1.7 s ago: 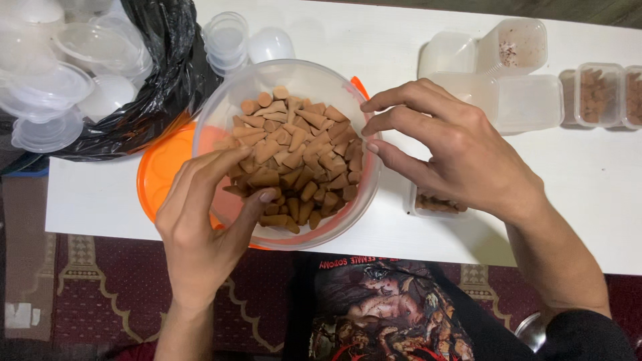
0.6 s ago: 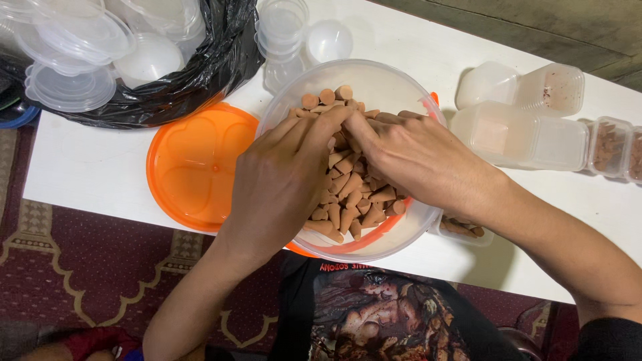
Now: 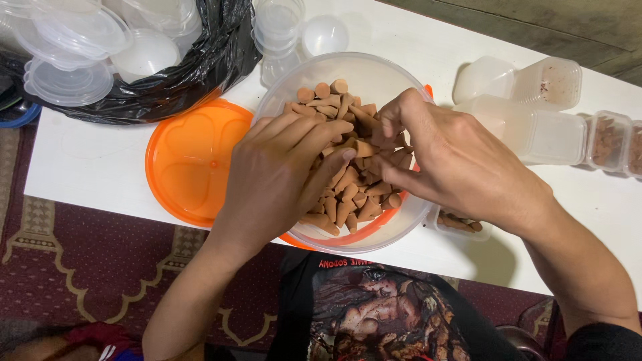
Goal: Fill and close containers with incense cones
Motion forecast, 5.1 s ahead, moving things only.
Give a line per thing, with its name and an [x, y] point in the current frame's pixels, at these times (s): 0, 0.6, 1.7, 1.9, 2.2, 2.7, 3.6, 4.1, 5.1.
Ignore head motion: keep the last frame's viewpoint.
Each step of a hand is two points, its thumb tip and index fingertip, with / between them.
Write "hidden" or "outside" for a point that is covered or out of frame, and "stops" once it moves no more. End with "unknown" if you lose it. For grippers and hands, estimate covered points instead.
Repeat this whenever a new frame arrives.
brown incense cone: [360, 148] [345, 134] [332, 126] [332, 126] [333, 125] [332, 123] hidden hidden hidden
brown incense cone: hidden hidden hidden [382, 131] [404, 147] [459, 156] [525, 204] [510, 217] hidden
left hand: [351, 151]/[344, 135] [339, 141]/[334, 133] [329, 130]/[335, 108] [327, 130]/[334, 109] [330, 129]/[333, 115] [330, 127]/[335, 115] [497, 242]/[503, 231] [474, 209]/[475, 209] [457, 225]/[450, 208]
right hand: [381, 163]/[395, 132] [383, 153]/[374, 131] [390, 152]/[374, 133] [396, 143]/[370, 118] [408, 153]/[412, 138] [447, 171]/[464, 148] [527, 218]/[534, 206] [513, 225]/[512, 217] [463, 212]/[466, 206]

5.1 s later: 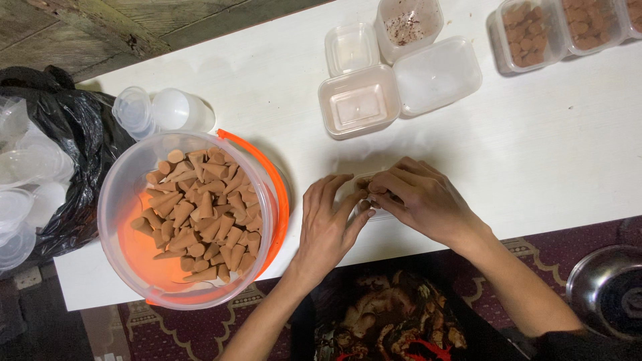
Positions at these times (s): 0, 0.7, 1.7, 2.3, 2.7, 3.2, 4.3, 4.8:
brown incense cone: hidden hidden hidden hidden hidden [192, 197] [204, 218] [260, 215]
brown incense cone: hidden hidden hidden hidden hidden hidden [151, 245] [206, 269]
left hand: [375, 210]/[364, 196] [371, 209]/[359, 187] [267, 316]/[254, 298] [139, 241]/[147, 225] [103, 246]/[123, 232] [150, 234]/[162, 252] [147, 254]/[169, 212] [212, 283]/[209, 266]
right hand: [376, 195]/[372, 189] [365, 199]/[370, 192] [332, 179]/[328, 168] [213, 209]/[194, 202] [228, 207]/[205, 207] [209, 203]/[178, 185] [217, 226]/[197, 202] [270, 224]/[257, 203]

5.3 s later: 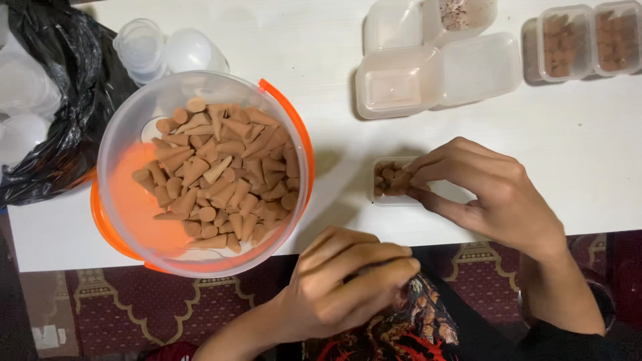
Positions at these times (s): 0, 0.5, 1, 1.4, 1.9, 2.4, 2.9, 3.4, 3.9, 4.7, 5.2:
left hand: [396, 280]/[412, 265] [386, 192]/[387, 187] [386, 190]/[389, 188] [394, 204]/[389, 189] [394, 204]/[387, 184] [394, 245]/[384, 212] [215, 289]/[200, 268] [143, 224]/[126, 211] [129, 198]/[151, 212] [152, 195]/[124, 216] [146, 203]/[150, 180]
right hand: [412, 195]/[414, 182] [406, 189]/[407, 189] [404, 190]/[404, 192] [406, 192]/[407, 192] [403, 193]/[405, 194] [419, 192]/[416, 181] [359, 179]/[350, 172] [242, 187]/[223, 180] [232, 169]/[239, 155] [241, 217]/[253, 218] [255, 201]/[271, 205]

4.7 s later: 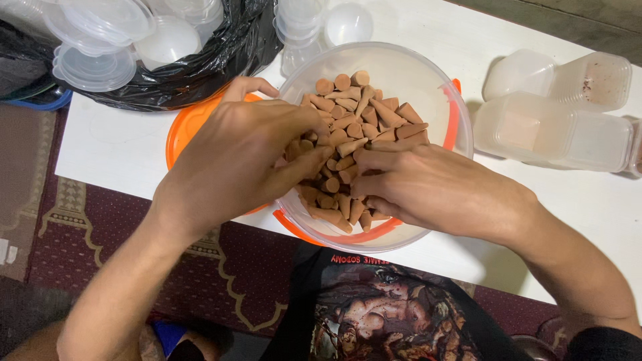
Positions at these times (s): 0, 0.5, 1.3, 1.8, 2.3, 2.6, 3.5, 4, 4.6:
brown incense cone: hidden hidden [438, 187] [514, 217] [512, 222] [515, 230] [498, 225] hidden hidden
brown incense cone: hidden [326, 143] [376, 195] [533, 313] [513, 255] hidden hidden hidden hidden
left hand: [328, 147]/[295, 158] [331, 153]/[343, 132] [353, 203]/[362, 195] [525, 319]/[520, 304] [506, 263]/[508, 255] [480, 234]/[482, 229] [479, 233]/[486, 222] [472, 245]/[472, 228] [466, 246]/[472, 226]
right hand: [369, 198]/[374, 203] [375, 188]/[391, 197] [451, 179]/[437, 188] [522, 242]/[534, 228] [516, 241]/[511, 228] [518, 246]/[507, 228] [498, 236]/[498, 232] [497, 236]/[494, 232] [507, 240]/[500, 239]

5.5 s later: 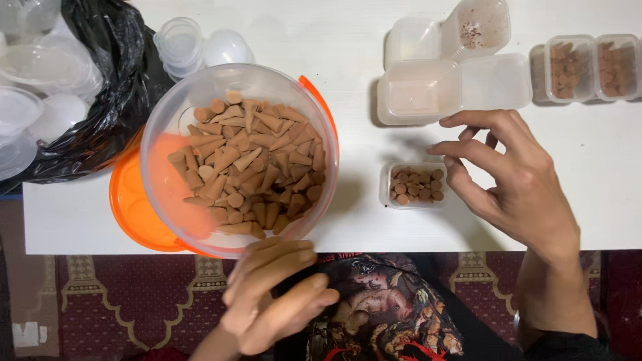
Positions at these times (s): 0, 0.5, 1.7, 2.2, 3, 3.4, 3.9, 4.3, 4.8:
brown incense cone: hidden hidden hidden [212, 189] [118, 200] [158, 190] [208, 198] [190, 138] [282, 202]
brown incense cone: hidden hidden hidden hidden hidden hidden [257, 154] [287, 167] [383, 168]
left hand: [335, 294]/[320, 272] [184, 197]/[168, 181] [172, 214]/[177, 193] [221, 217]/[195, 182] [107, 205]/[89, 203] [151, 196]/[136, 187] [204, 211]/[180, 206] [181, 148]/[170, 142] [272, 202]/[276, 193]
right hand: [456, 159]/[434, 150] [294, 165]/[278, 150] [257, 203]/[274, 198] [229, 189]/[222, 183] [242, 188]/[264, 166] [241, 175]/[254, 171] [249, 144]/[253, 137] [285, 166]/[288, 156] [390, 190]/[385, 149]

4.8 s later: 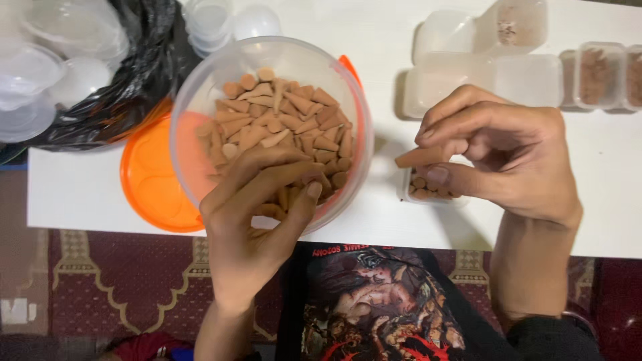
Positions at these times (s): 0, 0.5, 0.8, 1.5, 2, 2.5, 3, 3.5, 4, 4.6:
brown incense cone: [321, 183] [477, 215] [450, 189] hidden hidden hidden hidden hidden hidden hidden
brown incense cone: [420, 156] [476, 184] [458, 193] [452, 194] [449, 195] [447, 194] [447, 194] hidden hidden hidden
left hand: [310, 182]/[316, 173] [480, 218]/[472, 213] [456, 190]/[454, 188] [435, 198]/[439, 198] [436, 200]/[436, 197] [435, 203]/[435, 197] [427, 201]/[424, 186] [453, 213]/[448, 195] [453, 207]/[453, 192] [450, 208]/[455, 192]
right hand: [424, 180]/[425, 137] [483, 189]/[493, 182] [457, 200]/[468, 195] [449, 200]/[453, 197] [446, 203]/[445, 200] [445, 200]/[446, 202] [469, 196]/[470, 189] [456, 199]/[451, 196] [458, 196]/[452, 193] [455, 191]/[451, 187]

